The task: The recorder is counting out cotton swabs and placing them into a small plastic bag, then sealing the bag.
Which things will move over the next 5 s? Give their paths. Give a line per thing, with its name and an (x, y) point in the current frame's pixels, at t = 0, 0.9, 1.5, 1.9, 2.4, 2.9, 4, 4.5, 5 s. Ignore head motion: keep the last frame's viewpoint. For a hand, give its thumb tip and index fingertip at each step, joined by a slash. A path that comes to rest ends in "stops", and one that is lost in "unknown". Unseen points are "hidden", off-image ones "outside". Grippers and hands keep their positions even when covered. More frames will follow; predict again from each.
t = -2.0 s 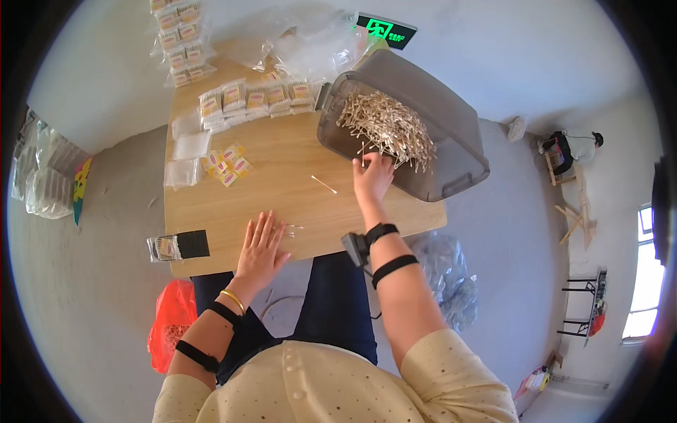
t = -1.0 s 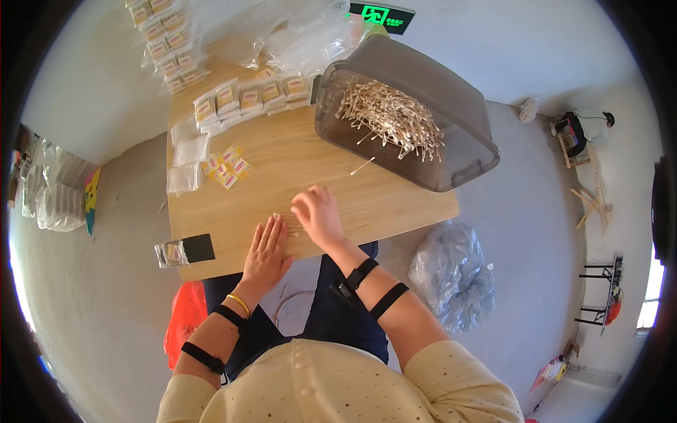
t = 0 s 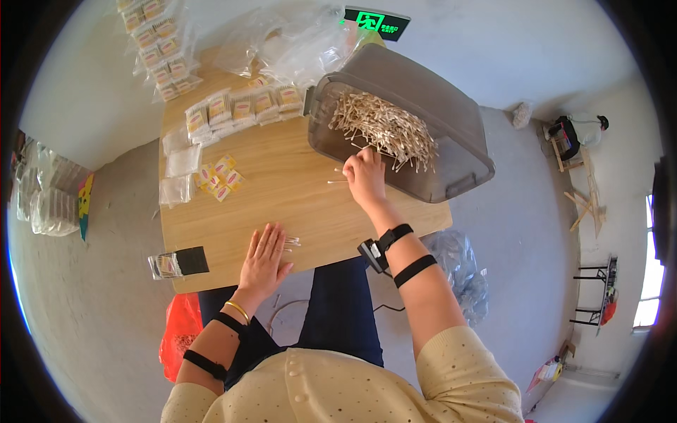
row of cotton swabs: (289, 239) (292, 239) (291, 239) (293, 239) (295, 235) (296, 233) (300, 231) (293, 232) (289, 231)
right hand: (347, 171)/(348, 170) (362, 164)/(365, 163) (368, 161)/(371, 163) (316, 203)/(315, 197) (324, 197)/(325, 190) (377, 159)/(385, 158) (379, 160)/(378, 156) (299, 209)/(296, 206) (317, 214)/(312, 211)

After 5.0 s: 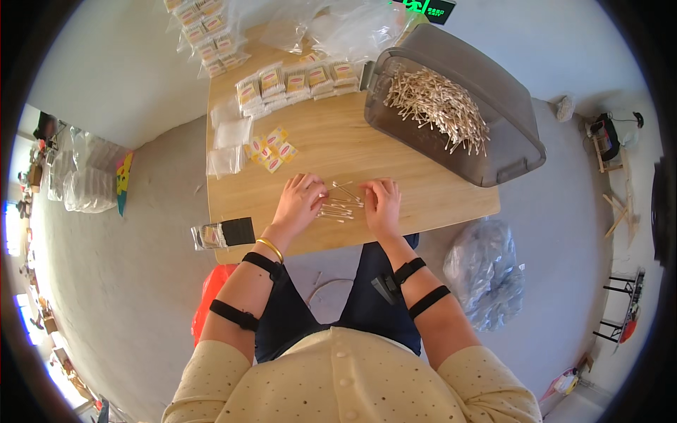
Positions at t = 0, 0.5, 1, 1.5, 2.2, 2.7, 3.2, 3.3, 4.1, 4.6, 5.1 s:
left hand: (321, 199)/(324, 194) (329, 179)/(330, 177) (331, 182)/(333, 181) (327, 193)/(333, 185) (346, 225)/(343, 186) (340, 226)/(338, 190) (346, 220)/(333, 182) (347, 221)/(333, 182) (346, 215)/(331, 174) (345, 214)/(335, 173) (326, 215)/(304, 174)
right hand: (370, 191)/(364, 187) (358, 188)/(356, 182) (349, 200)/(351, 197) (351, 201)/(352, 196) (364, 204)/(368, 183) (337, 191)/(336, 170) (374, 191)/(375, 171) (374, 193)/(374, 173) (363, 199)/(369, 175) (342, 221)/(352, 182) (336, 227)/(351, 187)

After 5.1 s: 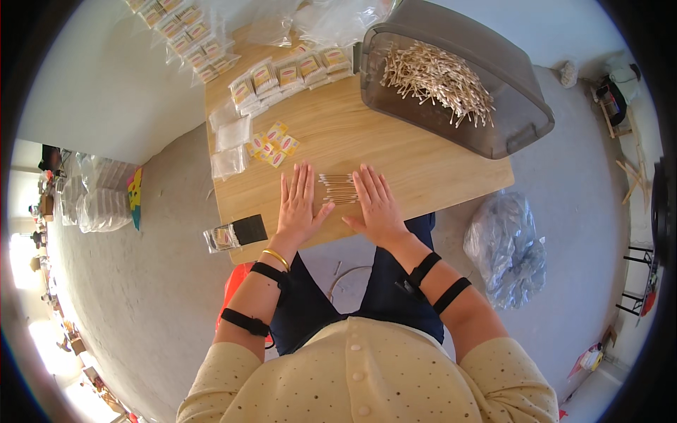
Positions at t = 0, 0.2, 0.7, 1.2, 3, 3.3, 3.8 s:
left hand: (336, 204)/(309, 165) (347, 205)/(318, 169) (340, 201)/(314, 169) (311, 206)/(304, 182) unknown
right hand: (348, 214)/(358, 172) (341, 207)/(352, 168) (342, 203)/(351, 166) (355, 220)/(346, 204) (352, 186)/(346, 181) (351, 177)/(346, 173) (352, 179)/(348, 178)

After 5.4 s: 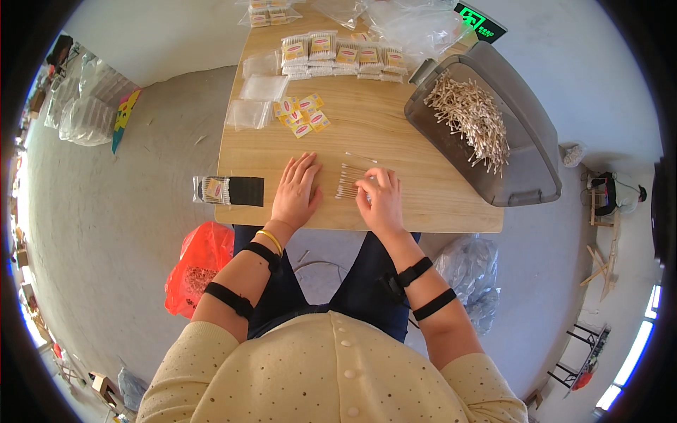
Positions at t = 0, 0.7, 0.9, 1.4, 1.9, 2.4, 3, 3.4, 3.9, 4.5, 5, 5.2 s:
row of cotton swabs: (350, 184) (350, 188) (351, 187) (351, 185) (348, 181) (349, 188) (349, 184) (315, 182) (274, 185) (233, 188) hidden hidden
small labelled plastic bag of swabs: (212, 189) (212, 189) (212, 189) (212, 189) (212, 189) (212, 189) (212, 189) (215, 187) (226, 189) stops
right hand: (362, 192)/(358, 187) (364, 179)/(361, 176) (366, 172)/(363, 169) (364, 172)/(359, 167) (358, 197)/(371, 164) (349, 199)/(362, 172) (341, 198)/(357, 167) (311, 198)/(325, 165) unknown

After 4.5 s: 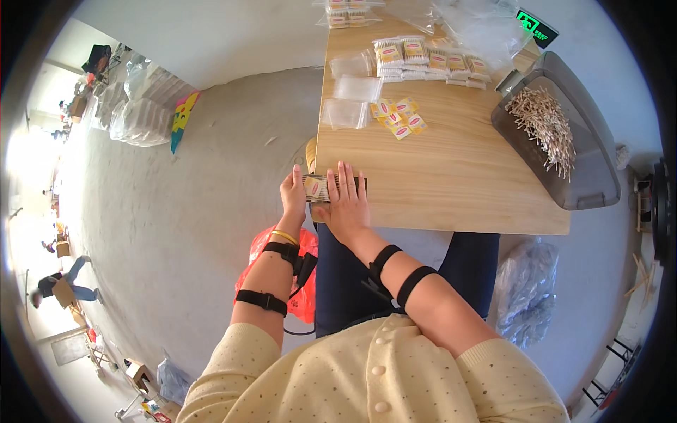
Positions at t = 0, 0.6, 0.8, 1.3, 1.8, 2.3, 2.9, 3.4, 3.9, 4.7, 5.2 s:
handful of loose cotton swabs: hidden hidden hidden hidden hidden (504, 116) (463, 159) (462, 161) (468, 159) stops
left hand: (294, 163)/(305, 176) (293, 171)/(292, 186) (297, 171)/(296, 184) (316, 179)/(308, 171) (374, 216)/(371, 203) (387, 218)/(387, 205) (428, 196)/(431, 169) (421, 162)/(428, 157) (410, 204)/(414, 174) (422, 215)/(429, 183) (427, 211)/(428, 174)
right hand: (318, 208)/(332, 170) (318, 214)/(335, 172) (319, 212)/(335, 171) (508, 162)/(516, 154) (502, 98)/(518, 84) (501, 122)/(501, 114) (476, 198)/(480, 185) (455, 182)/(457, 170) (458, 171)/(461, 169) (463, 179)/(465, 175) (446, 182)/(448, 171)

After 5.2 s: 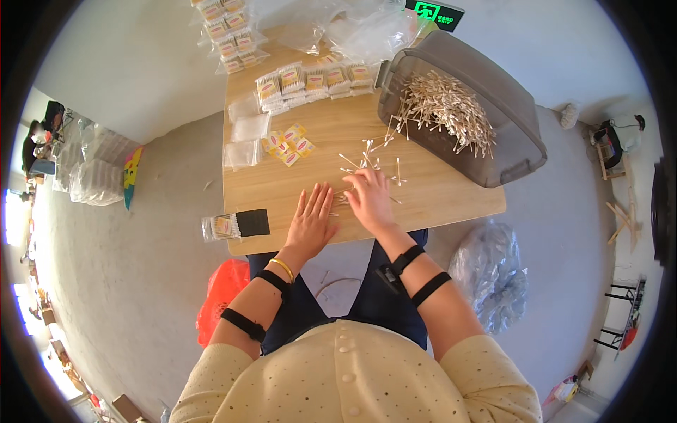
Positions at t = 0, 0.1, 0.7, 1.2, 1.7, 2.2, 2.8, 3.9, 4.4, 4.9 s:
left hand: (339, 224)/(331, 190) (340, 223)/(331, 188) (339, 221)/(334, 188) (335, 219)/(328, 185) (337, 214)/(326, 177) (334, 217)/(320, 179) unknown
right hand: (349, 193)/(349, 182) (367, 191)/(367, 181) (366, 181)/(367, 175) (340, 193)/(337, 185) (352, 189)/(351, 184) (347, 192)/(348, 189) (346, 214)/(344, 196) (353, 216)/(354, 211) (348, 181)/(351, 179) (358, 195)/(355, 181)

